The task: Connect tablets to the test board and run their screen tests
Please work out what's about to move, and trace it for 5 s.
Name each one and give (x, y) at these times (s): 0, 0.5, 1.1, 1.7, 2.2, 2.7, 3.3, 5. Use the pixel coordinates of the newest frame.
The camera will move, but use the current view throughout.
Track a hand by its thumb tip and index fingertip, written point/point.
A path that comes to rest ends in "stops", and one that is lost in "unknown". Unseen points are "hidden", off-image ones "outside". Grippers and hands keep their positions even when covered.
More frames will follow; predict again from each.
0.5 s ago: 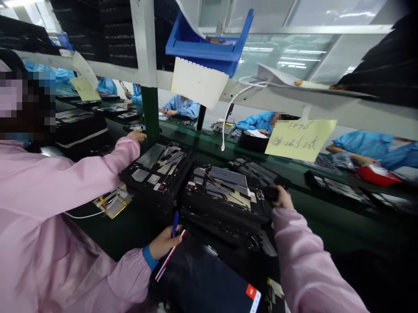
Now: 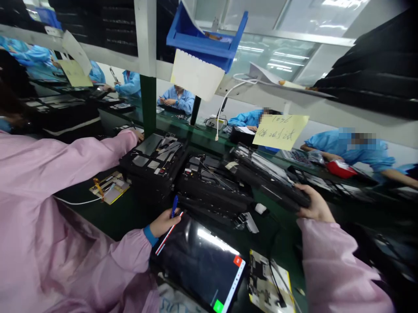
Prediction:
black touchscreen tablet: (198, 261) (196, 262) (205, 251) (201, 253) (201, 256) (202, 254) (202, 256) (213, 265)
blue pen: (174, 207) (173, 208) (177, 199) (176, 197) (175, 200) (173, 201) (173, 201) hidden
stack of black tablets: hidden (215, 176) (222, 170) stops
black touchscreen tablet: hidden (215, 165) (223, 159) stops
left hand: (183, 218)/(181, 221) (185, 217)/(176, 220) (187, 208)/(182, 211) (188, 206)/(180, 208) (187, 208)/(180, 208) (183, 210)/(178, 212) (183, 210)/(178, 211) unknown

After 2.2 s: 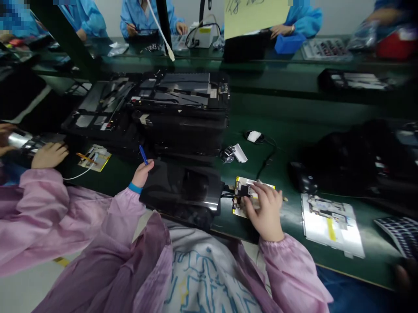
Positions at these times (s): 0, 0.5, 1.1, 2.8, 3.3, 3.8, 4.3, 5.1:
black touchscreen tablet: (181, 194) (181, 193) (181, 193) (186, 199) (185, 192) (182, 183) stops
blue pen: (144, 156) (145, 157) (144, 157) hidden (152, 207) (164, 193) (191, 198) (188, 194)
right hand: (244, 198)/(246, 187) (241, 194)/(236, 189) (241, 193)/(235, 195) (228, 197)/(228, 193) (214, 196)/(213, 182) (188, 202)/(185, 203) (227, 158)/(226, 159) (204, 202)/(202, 202)

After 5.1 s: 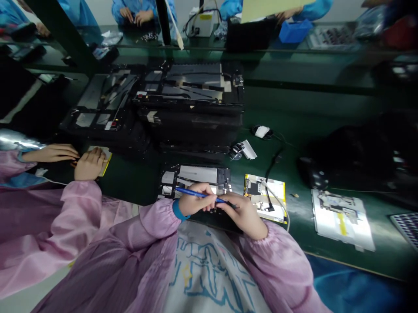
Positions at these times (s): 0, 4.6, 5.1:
blue pen: (199, 195) hidden (134, 129)
black touchscreen tablet: (191, 85) (194, 95) (188, 107)
right hand: (217, 202)/(215, 202) (226, 88)/(229, 79) (225, 97)/(238, 84)

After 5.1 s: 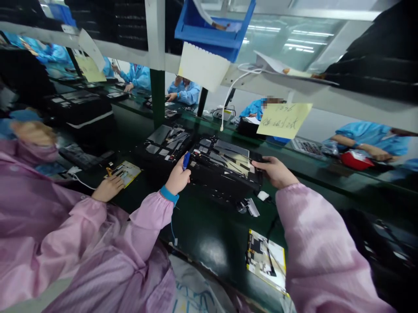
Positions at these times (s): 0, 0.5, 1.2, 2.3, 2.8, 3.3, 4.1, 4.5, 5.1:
blue pen: (186, 162) (171, 173) (176, 217) (184, 192) (182, 263) (181, 197) (186, 200) (269, 242) (264, 232)
black touchscreen tablet: (224, 160) (239, 173) (208, 233) (219, 225) (238, 239) (226, 228) (211, 228) (244, 234) (244, 234)
left hand: (188, 174)/(189, 153) (183, 177)/(185, 162) (173, 218)/(177, 209) (200, 203)/(193, 201) (193, 229)/(201, 234) (191, 203)/(190, 199) (193, 204)/(186, 199) (266, 243)/(265, 244) (254, 234)/(249, 235)
right hand: (250, 163)/(259, 158) (278, 177)/(293, 159) (226, 238)/(235, 225) (246, 248)/(234, 248) (276, 231)/(243, 228) (251, 240)/(244, 232) (270, 245)/(264, 245) (271, 243)/(266, 242) (261, 252)/(260, 246)

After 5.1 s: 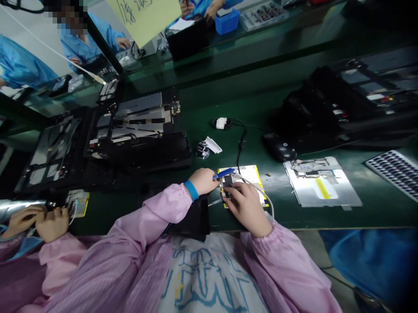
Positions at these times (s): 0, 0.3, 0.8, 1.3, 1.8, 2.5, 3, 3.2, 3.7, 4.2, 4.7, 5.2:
blue pen: (225, 173) (225, 175) (227, 176) (228, 176) (238, 191) (239, 187) (239, 188) (235, 184) (226, 180) stops
white charging cable: (265, 195) (265, 195) (265, 195) (265, 195) (273, 202) (271, 199) stops
left hand: (216, 182)/(214, 185) (218, 183)/(215, 185) (218, 182)/(216, 185) (220, 182)/(216, 183) (228, 194)/(225, 194) (229, 195)/(225, 194) (234, 198)/(232, 194) (234, 196)/(229, 196) (223, 188)/(218, 193) (219, 187)/(216, 190) stops
right hand: (225, 197)/(224, 190) (225, 198)/(224, 190) (225, 198)/(224, 188) (227, 196)/(222, 186) (239, 193)/(234, 191) (239, 190)/(234, 191) (241, 192)/(235, 190) (238, 192)/(239, 194) (234, 194)/(231, 192) (233, 197)/(226, 192) (233, 198)/(224, 190) (231, 196)/(223, 189)

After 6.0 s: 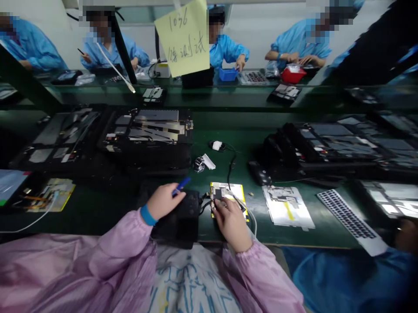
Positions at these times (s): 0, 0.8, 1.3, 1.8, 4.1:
blue pen: (182, 186) (126, 185) (135, 183) stops
black touchscreen tablet: (168, 215) (155, 215) (162, 219) (162, 223) (165, 219)
left hand: (183, 193)/(182, 192) (138, 194)/(133, 194) (143, 192)/(145, 189) (144, 194)/(148, 193) (142, 195)/(148, 189)
right hand: (215, 209)/(214, 201) (219, 196)/(222, 189) (182, 235)/(174, 221) (166, 245)/(158, 225) (208, 227)/(208, 228)

